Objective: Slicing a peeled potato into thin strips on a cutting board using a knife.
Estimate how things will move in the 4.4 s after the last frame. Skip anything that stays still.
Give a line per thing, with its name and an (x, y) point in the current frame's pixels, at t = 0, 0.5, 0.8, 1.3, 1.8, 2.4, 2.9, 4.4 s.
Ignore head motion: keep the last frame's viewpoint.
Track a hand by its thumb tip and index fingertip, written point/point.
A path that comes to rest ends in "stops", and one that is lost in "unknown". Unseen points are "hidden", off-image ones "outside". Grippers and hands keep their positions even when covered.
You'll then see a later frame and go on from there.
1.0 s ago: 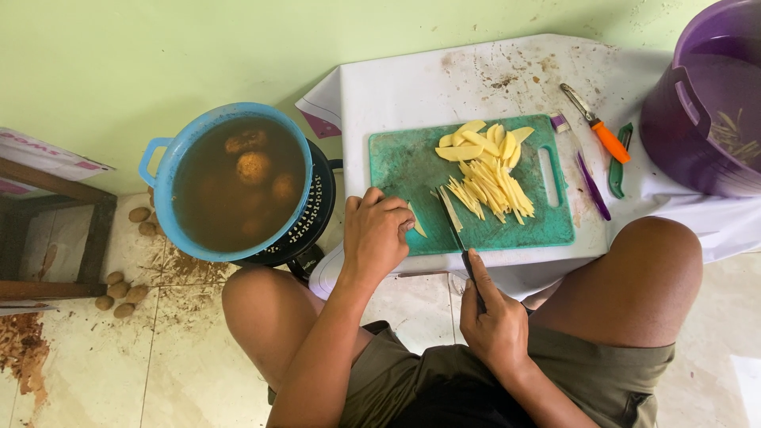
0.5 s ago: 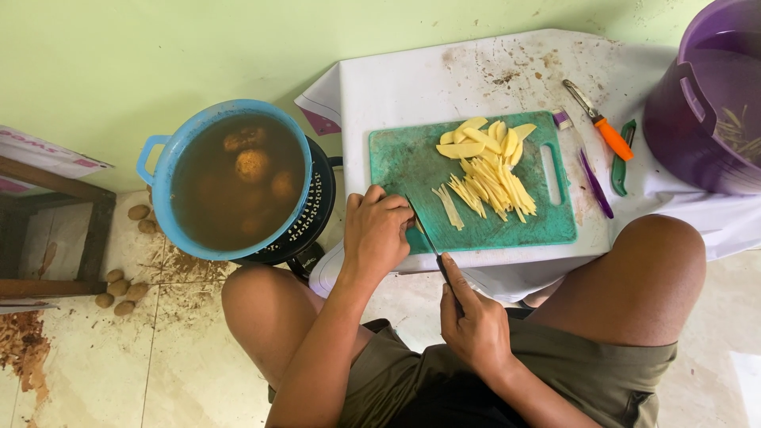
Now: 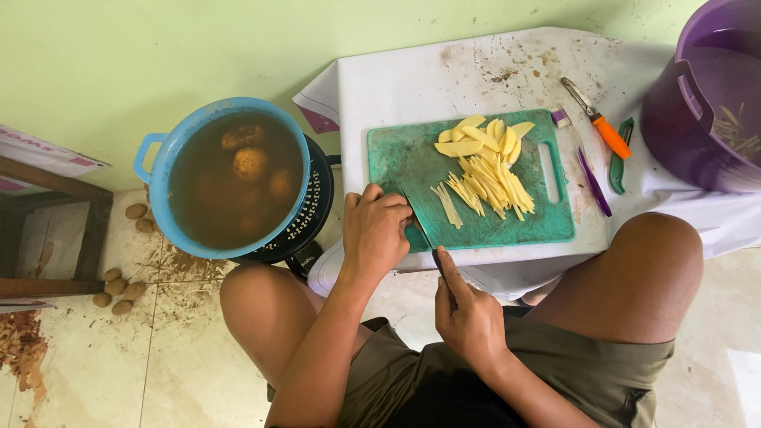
black-handled kitchen knife: (432, 248) (436, 248) (455, 247) (433, 252) (436, 257) (450, 256) (435, 258) (530, 229)
left hand: (396, 221)/(406, 223) (396, 220)/(408, 222) (399, 220)/(410, 223) (396, 221)/(408, 219) (395, 221)/(408, 218) (397, 221)/(408, 225) (382, 202)/(383, 198) (443, 159)/(449, 157)
right hand: (446, 285)/(443, 248) (451, 289)/(448, 251) (467, 291)/(467, 255) (449, 294)/(446, 254) (452, 300)/(450, 258) (463, 298)/(461, 259) (455, 296)/(448, 260) (532, 273)/(545, 238)

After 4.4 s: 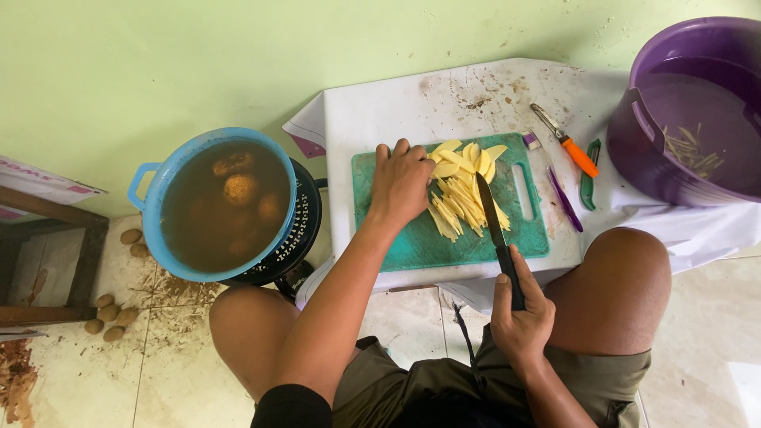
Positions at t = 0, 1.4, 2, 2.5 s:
black-handled kitchen knife: (499, 241) (428, 260) (425, 258) (422, 260)
potato slice: (442, 169) (389, 230) (396, 226) (397, 233)
left hand: (419, 177)/(424, 175) (386, 243)/(385, 234) (385, 238)/(393, 236) (383, 235)/(391, 232)
right hand: (503, 283)/(513, 250) (439, 300)/(439, 262) (441, 294)/(436, 261) (439, 295)/(430, 261)

